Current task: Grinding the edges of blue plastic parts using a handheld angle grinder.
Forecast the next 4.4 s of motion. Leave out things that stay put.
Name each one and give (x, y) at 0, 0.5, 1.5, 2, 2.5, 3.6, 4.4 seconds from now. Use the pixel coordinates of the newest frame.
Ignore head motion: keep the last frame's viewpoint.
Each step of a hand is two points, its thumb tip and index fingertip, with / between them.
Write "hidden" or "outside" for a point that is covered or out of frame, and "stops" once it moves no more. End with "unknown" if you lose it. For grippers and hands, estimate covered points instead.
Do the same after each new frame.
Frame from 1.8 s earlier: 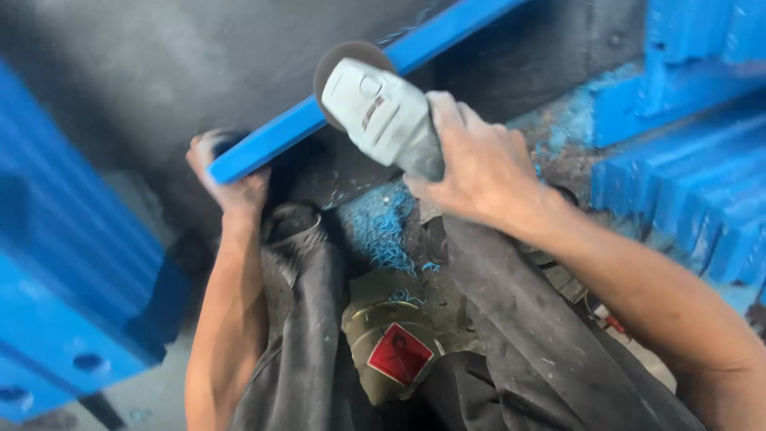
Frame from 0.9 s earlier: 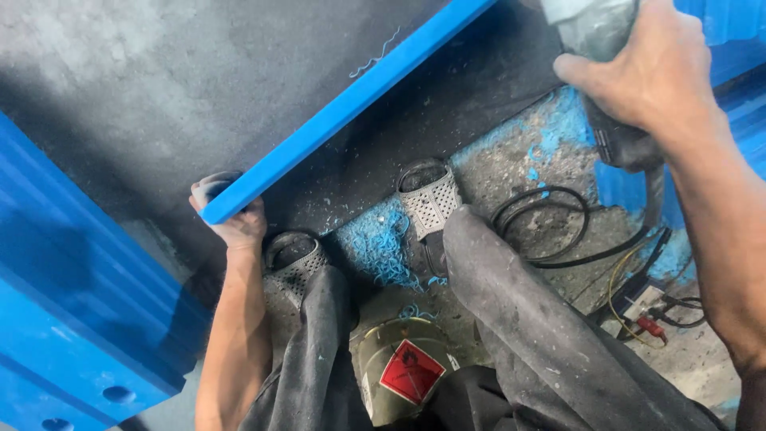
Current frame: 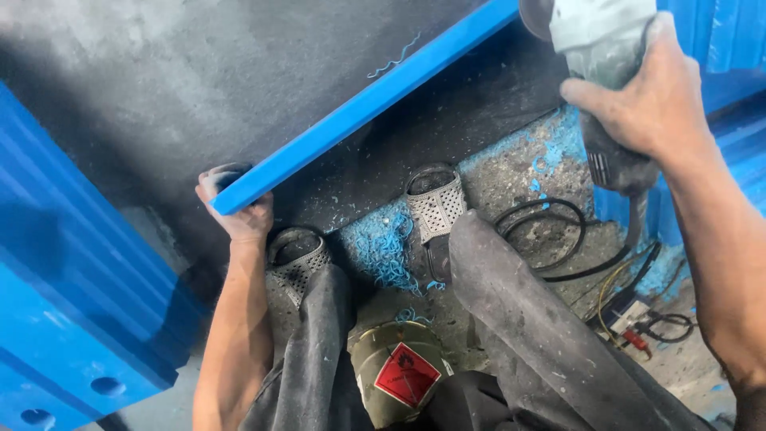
grey angle grinder: (608, 72) (356, 191) (455, 90) hidden hidden outside outside
blue plastic plate with two holes: (377, 98) (377, 95) (377, 123) (378, 108) (412, 73) (501, 267) (649, 254)
left hand: (260, 175)/(246, 176) (261, 178)/(241, 175) (290, 188)/(262, 175) (301, 173)/(269, 166) (291, 165)/(259, 153) (517, 270)/(448, 221) (624, 268)/(677, 209)
right hand: (567, 89)/(633, 40) (379, 221)/(390, 153) (462, 140)/(438, 85) unknown

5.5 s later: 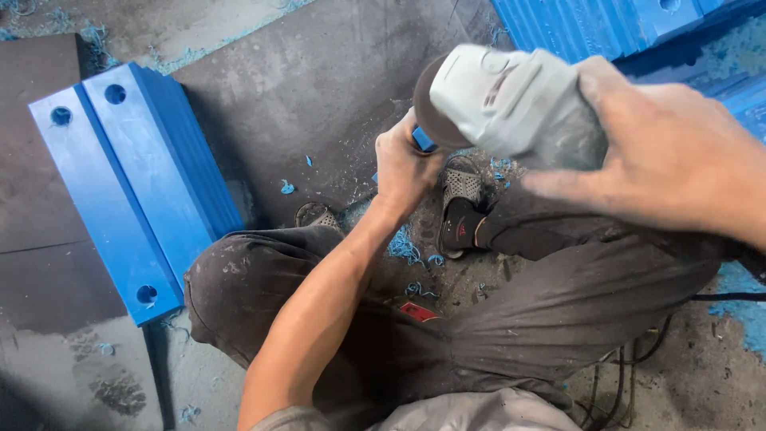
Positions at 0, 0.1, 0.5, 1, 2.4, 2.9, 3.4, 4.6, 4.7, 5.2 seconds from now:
grey angle grinder: (545, 120) (577, 89) (560, 104) (622, 73) (663, 49) hidden hidden (640, 123) (621, 118) (583, 161)
blue plastic plate with two holes: (425, 140) (437, 127) (428, 125) (444, 105) (443, 121) (438, 149) (457, 101) (331, 141) (297, 170) (295, 254)
left hand: (454, 137)/(442, 103) (455, 136)/(443, 99) (453, 134)/(439, 96) (446, 133)/(439, 97) (446, 141)/(433, 105) (446, 157)/(440, 114) (456, 124)/(442, 85) (306, 118)/(266, 83) (250, 186)/(198, 167) (259, 307)/(248, 308)
right hand: (538, 184)/(601, 99) (558, 158)/(626, 78) (550, 171)/(617, 87) (590, 133)/(661, 50) (617, 104)/(641, 20) unknown

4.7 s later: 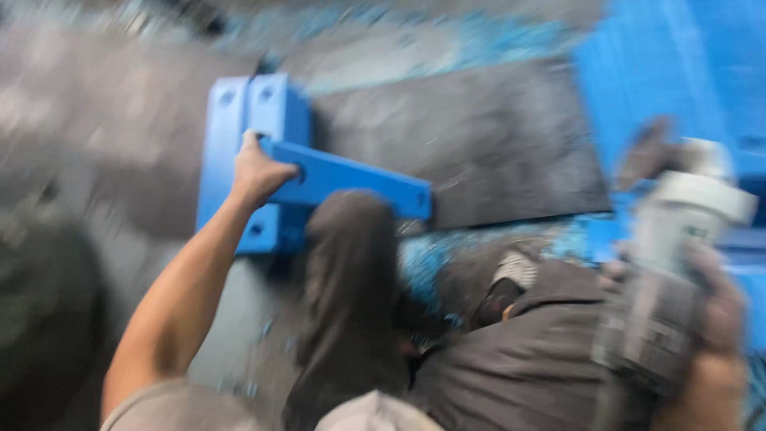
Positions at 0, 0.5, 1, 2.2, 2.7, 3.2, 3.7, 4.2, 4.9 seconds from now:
grey angle grinder: (664, 263) (641, 301) (649, 290) hidden hidden (646, 270) (748, 314) outside outside
blue plastic plate with two holes: (345, 177) (300, 244) (206, 149) (171, 173) (176, 178) (244, 115) stops
left hand: (294, 170)/(268, 142) (267, 270)/(261, 266) (206, 242)/(200, 236) (186, 225)/(185, 247) (186, 224)/(185, 242) (190, 213)/(153, 224) (384, 75)/(381, 62) (602, 256)/(586, 233) (719, 147)/(642, 140)
right hand: (689, 247)/(631, 246) (652, 233)/(633, 239) (656, 230)/(640, 236) unknown

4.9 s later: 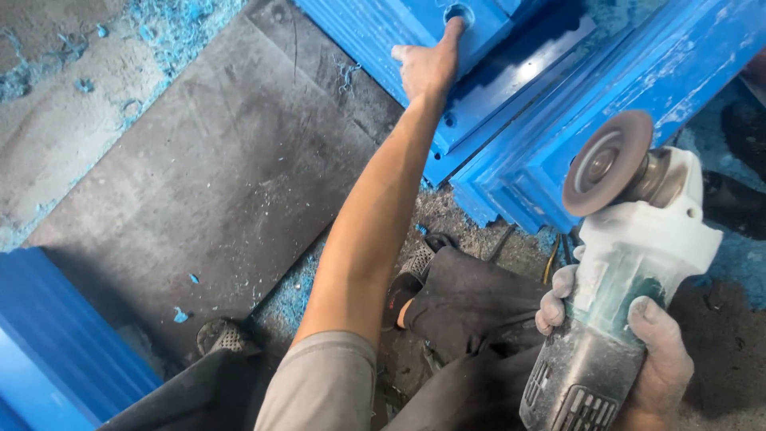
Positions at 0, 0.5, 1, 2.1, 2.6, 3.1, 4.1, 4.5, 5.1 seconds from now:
grey angle grinder: (616, 293) (603, 305) (585, 326) (372, 156) (286, 254) (239, 302) (314, 193) (294, 224) (388, 130)
blue plastic plate with two holes: (431, 12) (330, 62) (272, 191) (281, 197) (284, 208) (272, 212) (283, 207) (291, 214) (296, 207)
left hand: (457, 17)/(396, 53) (346, 133)/(342, 120) (259, 288)/(241, 276) (264, 300)/(247, 289) (250, 286)/(229, 284) (244, 282)/(227, 282) (249, 287)/(221, 287) (245, 280)/(226, 282) (245, 278)/(226, 283)
right hand: (641, 302)/(592, 243) (623, 307)/(575, 253) (605, 339)/(567, 287) (383, 180)/(388, 146) (291, 286)/(292, 244) (253, 327)/(242, 284) (314, 220)/(317, 180) (304, 251)/(310, 209) (369, 139)/(381, 107)

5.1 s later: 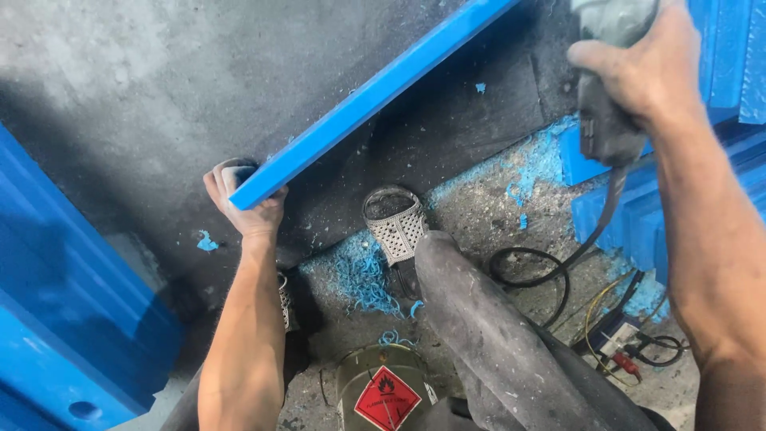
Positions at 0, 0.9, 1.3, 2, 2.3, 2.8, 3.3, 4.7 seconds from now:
grey angle grinder: (613, 54) (613, 107) (744, 159) outside outside outside outside outside
blue plastic plate with two holes: (377, 93) (374, 66) (362, 157) (309, 416) (323, 376) (305, 379) (303, 369) (317, 372)
left hand: (279, 173)/(250, 172) (267, 167)/(252, 164) (278, 253)/(208, 241) (338, 421)/(286, 415) (359, 376)/(317, 359) (349, 374)/(301, 370) (361, 365)/(318, 357) (364, 366)/(316, 358)
right hand: (573, 54)/(624, 7) (580, 121)/(616, 70) (667, 207)/outside outside outside outside outside outside

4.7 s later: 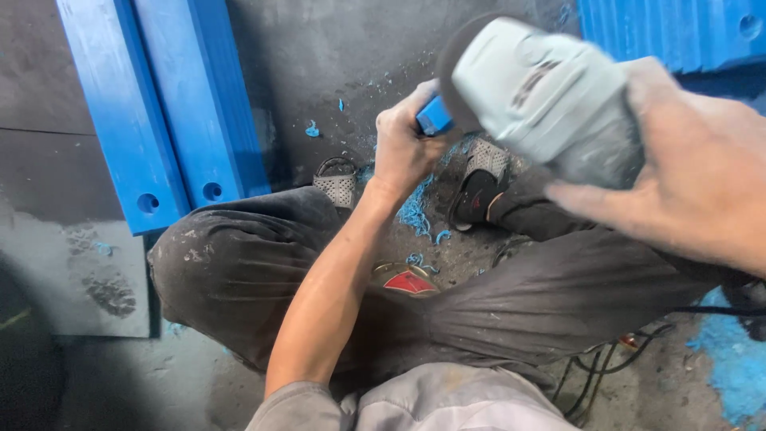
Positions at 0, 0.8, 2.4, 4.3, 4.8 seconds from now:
grey angle grinder: (569, 120) (598, 87) (681, 63) (728, 136) (621, 94)
blue plastic plate with two holes: (436, 117) (448, 106) (457, 87) (461, 53) (455, 72)
left hand: (462, 121)/(452, 78) (461, 113)/(454, 68) (459, 121)/(450, 80) (396, 118)/(394, 101) (372, 123)/(367, 114)
right hand: (559, 190)/(605, 91) (579, 164)/(629, 60) (631, 123)/(693, 8) (721, 152)/(705, 132) unknown

